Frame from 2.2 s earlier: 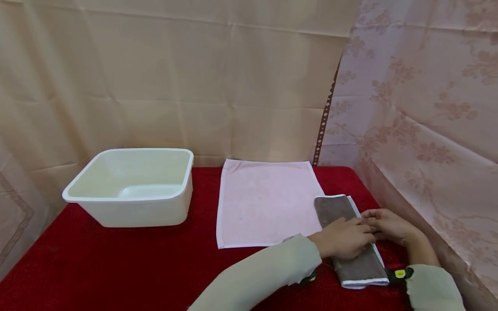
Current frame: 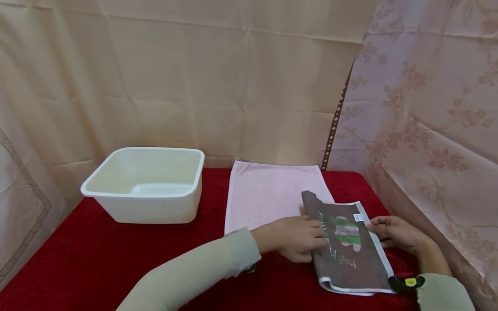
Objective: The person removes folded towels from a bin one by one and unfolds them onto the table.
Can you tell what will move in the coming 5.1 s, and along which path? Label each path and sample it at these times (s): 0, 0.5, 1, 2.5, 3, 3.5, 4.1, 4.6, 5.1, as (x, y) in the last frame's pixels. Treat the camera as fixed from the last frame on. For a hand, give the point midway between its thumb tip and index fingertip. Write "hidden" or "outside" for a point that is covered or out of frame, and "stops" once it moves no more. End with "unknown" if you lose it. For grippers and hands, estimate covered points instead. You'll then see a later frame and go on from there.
left hand: (317, 250) (298, 240) (302, 240) (359, 229) (366, 226) (364, 228) (363, 228) (354, 226) (333, 224)

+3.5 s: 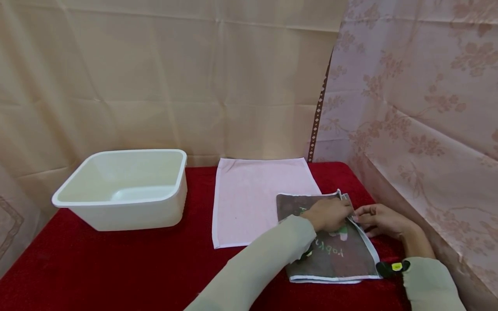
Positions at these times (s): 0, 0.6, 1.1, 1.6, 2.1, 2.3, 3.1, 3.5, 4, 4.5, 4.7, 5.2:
green striped panda towel with brown back: (326, 237) (326, 237) (327, 237) (326, 239) (327, 238) (320, 238) (298, 238) (292, 239) (288, 239) stops
left hand: (349, 218) (347, 218) (338, 217) (318, 216) (288, 216) (271, 219) (230, 220) (217, 223) (210, 226) (209, 224) (205, 228) (214, 235)

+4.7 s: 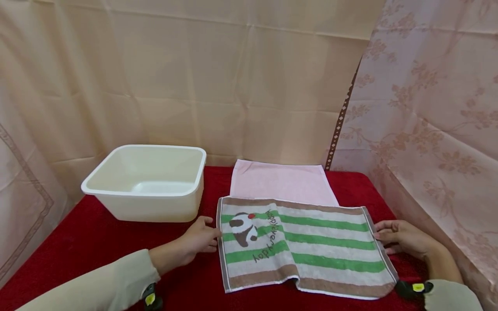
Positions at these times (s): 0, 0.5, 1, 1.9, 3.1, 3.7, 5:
green striped panda towel with brown back: (302, 246) (302, 246) (294, 244) stops
left hand: (220, 227) (229, 235) (212, 231) (211, 254) (223, 206) (217, 204) (197, 233)
right hand: (372, 234) (371, 234) (372, 234) (375, 237) (362, 217) (362, 211) (359, 212)

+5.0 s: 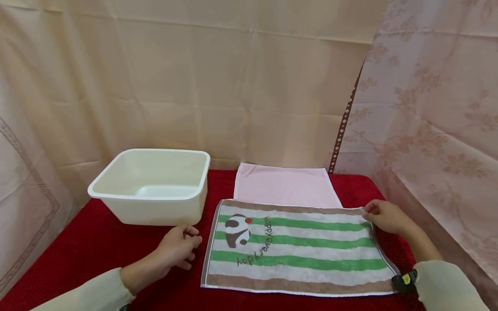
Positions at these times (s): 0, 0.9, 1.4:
left hand: (202, 237) (211, 248) (211, 251)
right hand: (363, 215) (379, 249) (386, 267)

